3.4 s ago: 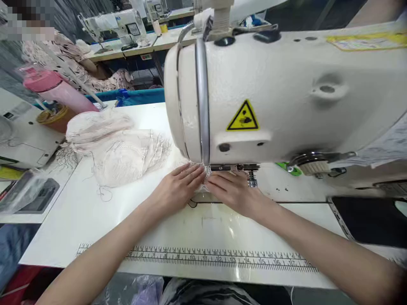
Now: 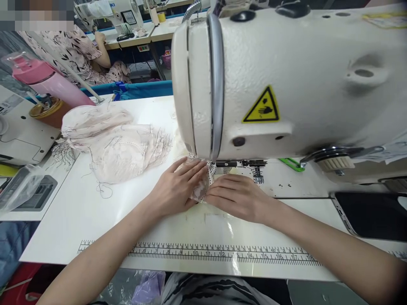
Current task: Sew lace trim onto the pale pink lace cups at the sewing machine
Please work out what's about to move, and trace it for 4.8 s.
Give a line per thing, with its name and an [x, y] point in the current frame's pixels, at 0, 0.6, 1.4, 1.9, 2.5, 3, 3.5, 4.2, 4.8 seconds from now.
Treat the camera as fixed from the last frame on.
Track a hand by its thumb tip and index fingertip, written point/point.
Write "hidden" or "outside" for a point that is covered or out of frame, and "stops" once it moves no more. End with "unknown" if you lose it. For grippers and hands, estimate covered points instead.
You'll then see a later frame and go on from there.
pale pink lace cup: [198, 180] [197, 180] [201, 176] [198, 170] [196, 165] [197, 163] [197, 162] stops
left hand: [197, 190]/[208, 169] [190, 186]/[206, 167] [206, 188]/[209, 167] [207, 186]/[215, 174] [202, 178]/[207, 175] [201, 178]/[209, 167] [205, 183]/[212, 168] stops
right hand: [213, 196]/[208, 199] [212, 192]/[210, 197] [231, 177]/[223, 186] [230, 177]/[221, 183] [220, 181]/[212, 186] [224, 174]/[215, 180] [224, 171]/[213, 171] [224, 169]/[215, 167] [222, 176]/[215, 168]

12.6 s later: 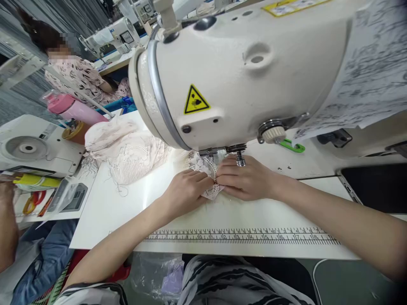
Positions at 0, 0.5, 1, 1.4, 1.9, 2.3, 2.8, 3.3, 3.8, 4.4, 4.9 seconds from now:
pale pink lace cup: [205, 175] [200, 176] [200, 175] [201, 174] [203, 173] [199, 172] [196, 169] [199, 169] [200, 168] [199, 166] [197, 164]
left hand: [210, 186]/[207, 190] [207, 182]/[202, 191] [207, 187]/[212, 184] [209, 188]/[212, 182] [209, 183]/[216, 177] [208, 185]/[212, 181] [196, 184]/[204, 179] [196, 179]/[206, 171] [201, 177]/[209, 164] [205, 176]/[211, 163] [201, 176]/[211, 167]
right hand: [220, 184]/[217, 183] [220, 179]/[219, 183] [217, 179]/[214, 181] [217, 175]/[216, 178] [220, 172]/[220, 169] [219, 172]/[218, 174] [214, 175]/[211, 182] [222, 168]/[213, 173] [222, 166]/[216, 170] unknown

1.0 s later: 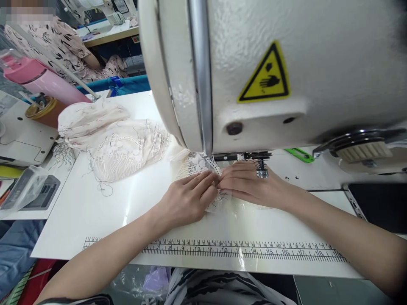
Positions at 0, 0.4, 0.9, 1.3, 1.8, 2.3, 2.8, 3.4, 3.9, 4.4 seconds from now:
pale pink lace cup: [203, 180] [204, 178] [207, 177] [203, 175] [198, 171] [201, 172] [202, 171] [201, 167] [200, 166] [196, 161]
left hand: [211, 194]/[216, 190] [214, 195]/[217, 188] [214, 189]/[221, 183] [212, 191]/[216, 186] [197, 188]/[207, 184] [197, 182]/[210, 175] [203, 181]/[214, 166] [208, 180]/[215, 165] [204, 180]/[215, 170] [198, 177]/[212, 168]
right hand: [225, 186]/[220, 187] [225, 181]/[222, 184] [227, 178]/[225, 174] [227, 178]/[224, 180] [219, 180]/[214, 187] [231, 173]/[218, 177] [229, 170]/[220, 174] unknown

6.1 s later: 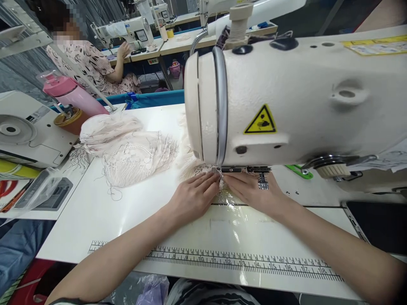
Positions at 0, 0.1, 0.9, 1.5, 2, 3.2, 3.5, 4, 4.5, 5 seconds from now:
pale pink lace cup: [200, 169] [200, 169] [197, 166] [196, 166] [198, 166] [192, 161] [192, 161] [190, 158] [196, 164] hidden
left hand: [214, 190]/[222, 184] [211, 188]/[218, 185] [208, 183]/[214, 176] [211, 186]/[216, 175] [213, 188]/[217, 174] [212, 183]/[214, 172] [212, 183]/[215, 171] [213, 182]/[213, 169] [149, 156]/[148, 158] [130, 160]/[132, 166]

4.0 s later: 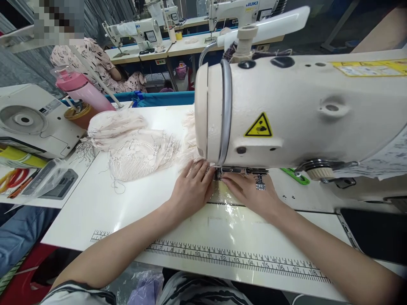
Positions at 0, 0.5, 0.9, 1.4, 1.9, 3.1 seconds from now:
pale pink lace cup: [193, 158] [198, 164] hidden hidden hidden hidden
pale pink lace cup: [141, 154] [147, 155] [148, 157] [218, 202] [213, 219] [220, 221]
left hand: [213, 182]/[214, 169] [154, 153]/[153, 155] [138, 155]/[139, 161] [227, 226]/[230, 206] [215, 179]/[219, 171] [221, 190]/[226, 192]
right hand: [229, 184]/[219, 174] [235, 179]/[226, 174] [233, 172]/[230, 176] [238, 179]/[227, 181] unknown

